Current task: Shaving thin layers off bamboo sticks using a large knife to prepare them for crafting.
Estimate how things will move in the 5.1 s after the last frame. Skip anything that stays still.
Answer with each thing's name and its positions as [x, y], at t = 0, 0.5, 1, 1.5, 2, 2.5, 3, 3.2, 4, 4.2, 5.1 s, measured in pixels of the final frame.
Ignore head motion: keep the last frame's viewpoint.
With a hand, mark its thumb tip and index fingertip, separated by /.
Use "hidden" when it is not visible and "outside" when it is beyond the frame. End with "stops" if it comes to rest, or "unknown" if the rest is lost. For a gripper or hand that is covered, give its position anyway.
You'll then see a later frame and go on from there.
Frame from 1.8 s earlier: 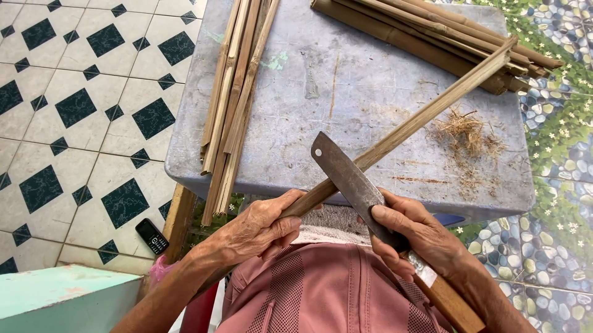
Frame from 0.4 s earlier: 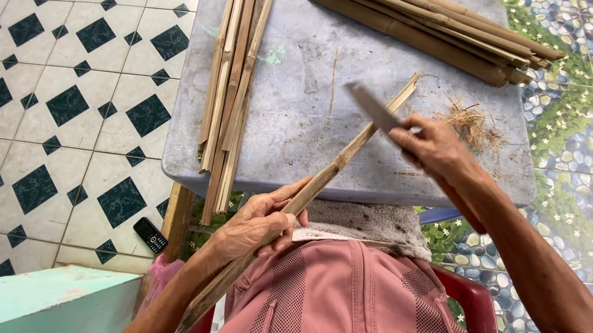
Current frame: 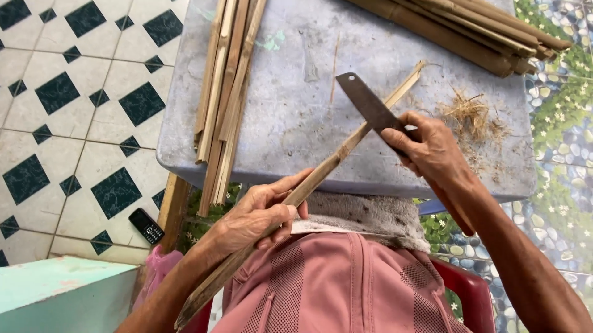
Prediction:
large knife with wooden handle: [400, 141] [391, 162] [412, 147] [390, 171] [417, 144] [394, 171] [398, 176] [401, 168] [381, 185] [399, 167] [386, 184]
split bamboo strip: [306, 190] [307, 193] [309, 193] [317, 198] [322, 189] [327, 188] [330, 190] [331, 188] [328, 184] [329, 182] [330, 171]
left hand: [296, 218]/[314, 174] [297, 220]/[317, 177] [291, 235]/[312, 184] [294, 235]/[311, 187] [298, 239]/[313, 189] [295, 241]/[311, 198] [303, 241]/[312, 209] [304, 239]/[315, 208] [309, 231]/[318, 204] [303, 230]/[312, 208] [302, 221]/[310, 197]
right hand: [383, 142]/[391, 144] [378, 151]/[381, 157] [401, 133]/[401, 138] [380, 158]/[378, 166] [402, 131]/[399, 134] [385, 160]/[382, 162] [392, 164]/[387, 166] [394, 161]/[391, 162] [377, 186]/[366, 183] [389, 155]/[389, 162] [377, 181]/[380, 193]

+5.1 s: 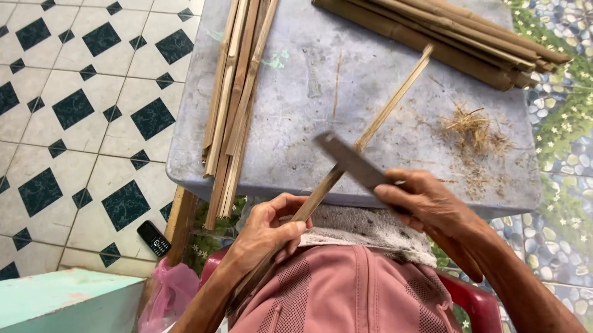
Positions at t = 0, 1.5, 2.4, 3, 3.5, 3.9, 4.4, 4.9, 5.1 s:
large knife with wooden handle: [387, 192] [489, 145] [397, 179] [383, 189] [380, 201] [394, 182] [405, 172] [385, 181] [366, 204]
split bamboo strip: [332, 179] [546, 103] [321, 201] [320, 208] [324, 206] [323, 202] [305, 209] [308, 202] [305, 203]
left hand: [305, 228]/[313, 205] [414, 162]/[406, 167] [323, 224]/[341, 191] [323, 226]/[338, 197] [326, 225]/[340, 196] [316, 237]/[331, 198] [287, 245]/[302, 204] [291, 232]/[308, 196] [292, 226]/[308, 196]
right hand: [378, 189]/[382, 201] [464, 145]/[435, 143] [388, 165]/[384, 173] [370, 168]/[374, 183] [366, 180]/[370, 192] [373, 170]/[380, 183] [387, 158]/[386, 167] [364, 177]/[372, 192] [352, 201]/[362, 209]

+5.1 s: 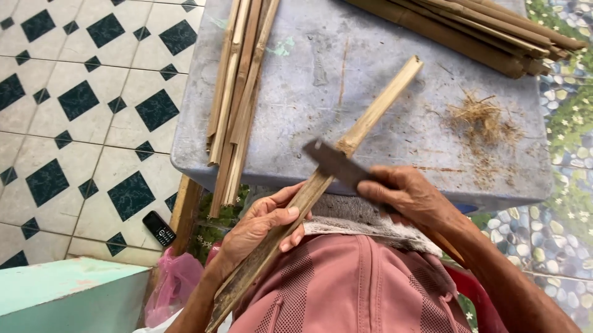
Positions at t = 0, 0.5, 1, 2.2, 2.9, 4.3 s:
large knife with wooden handle: [375, 191] [387, 159] [396, 221] [424, 191] [399, 233] [476, 171]
split bamboo strip: [313, 190] [324, 174] [363, 138] [366, 153] [375, 152] [331, 171]
left hand: [300, 211]/[316, 183] [315, 213]/[319, 184] [310, 226]/[311, 186] [304, 241]/[309, 187] [301, 231]/[317, 191] [274, 219]/[276, 195]
right hand: [360, 188]/[371, 197] [391, 174]/[387, 141] [380, 219]/[369, 192] [419, 188]/[413, 134] [398, 208]/[383, 152] [474, 160]/[461, 103]

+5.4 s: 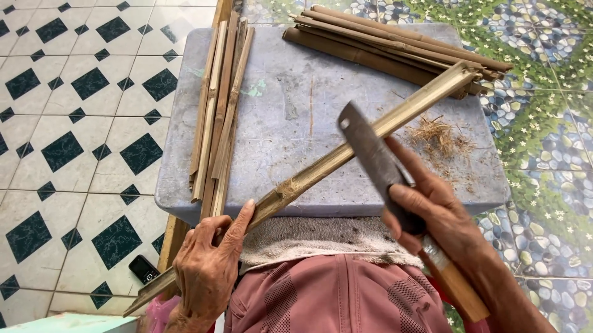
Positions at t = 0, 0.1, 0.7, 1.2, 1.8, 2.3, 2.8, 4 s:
large knife with wooden handle: [400, 199] [395, 201] [420, 187] [494, 187] [395, 236] [387, 232] [461, 189] [466, 212]
split bamboo strip: [301, 182] [306, 179] [305, 193] [308, 203] [295, 208] [288, 211] [278, 219] [304, 203]
left hand: [236, 221]/[246, 202] [235, 222]/[248, 204] [241, 237]/[246, 216] [239, 255]/[245, 219] [281, 245]/[267, 205] [280, 241]/[264, 203] [272, 243]/[259, 208] [283, 250]/[287, 211]
right hand: [394, 189]/[386, 134] [392, 193]/[384, 139] [417, 176]/[410, 133] [492, 174]/[494, 125] [388, 225]/[370, 169] [385, 213]/[383, 163] [451, 166]/[437, 132] [466, 190]/[458, 142]

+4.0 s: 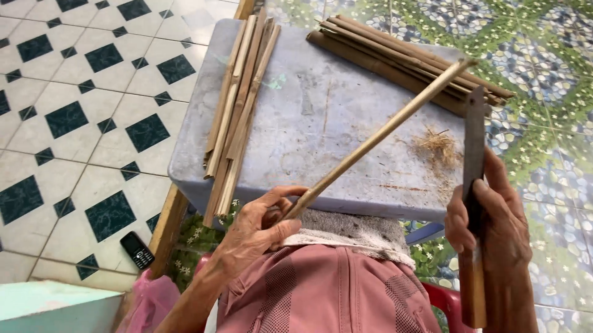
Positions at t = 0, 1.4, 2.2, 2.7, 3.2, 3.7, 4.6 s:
large knife with wooden handle: [473, 203] [375, 226] [378, 223] [496, 183] [345, 234] [355, 225] [381, 218]
split bamboo strip: [324, 183] [300, 199] [299, 201] [287, 172] [345, 157] [344, 160] [354, 172]
left hand: [300, 224]/[306, 189] [294, 209]/[295, 187] [289, 207]/[295, 187] [267, 201]/[266, 179] [302, 197]/[304, 193] [305, 204]/[319, 173] [291, 223]/[310, 195]
right hand: [476, 184]/[472, 142] [365, 203]/[350, 180] [369, 205]/[358, 204] [498, 154]/[483, 153] [332, 215]/[328, 225] [349, 209]/[340, 218] [377, 204]/[368, 210]

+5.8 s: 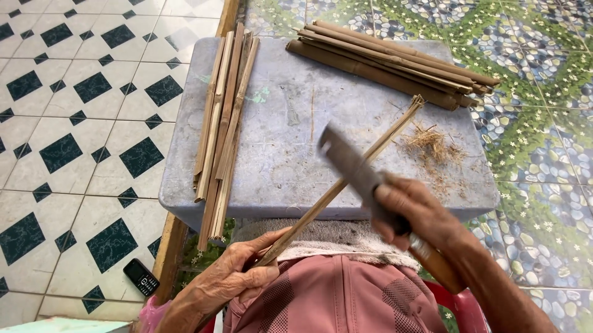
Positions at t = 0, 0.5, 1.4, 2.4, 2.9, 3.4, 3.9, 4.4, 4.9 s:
large knife with wooden handle: [387, 205] [461, 159] [460, 152] [358, 241] [358, 247] [364, 238] [391, 223] [440, 191] [501, 156]
split bamboo strip: [317, 207] [303, 215] [315, 184] [386, 134] [390, 139] [383, 135] [378, 144] [361, 169] [298, 200]
left hand: [278, 268]/[297, 228] [268, 269]/[278, 223] [264, 235]/[260, 190] [294, 234]/[286, 207] [296, 237]/[290, 208] [295, 236]/[289, 208] [281, 245]/[275, 213] [248, 267]/[248, 235] [211, 286]/[213, 257]
right hand: [386, 182]/[376, 192] [463, 135]/[445, 139] [454, 134]/[467, 76] [350, 215]/[348, 222] [351, 211]/[353, 229] [364, 202]/[362, 216] [384, 196]/[376, 204] [431, 172]/[418, 174] [497, 126]/[481, 136]

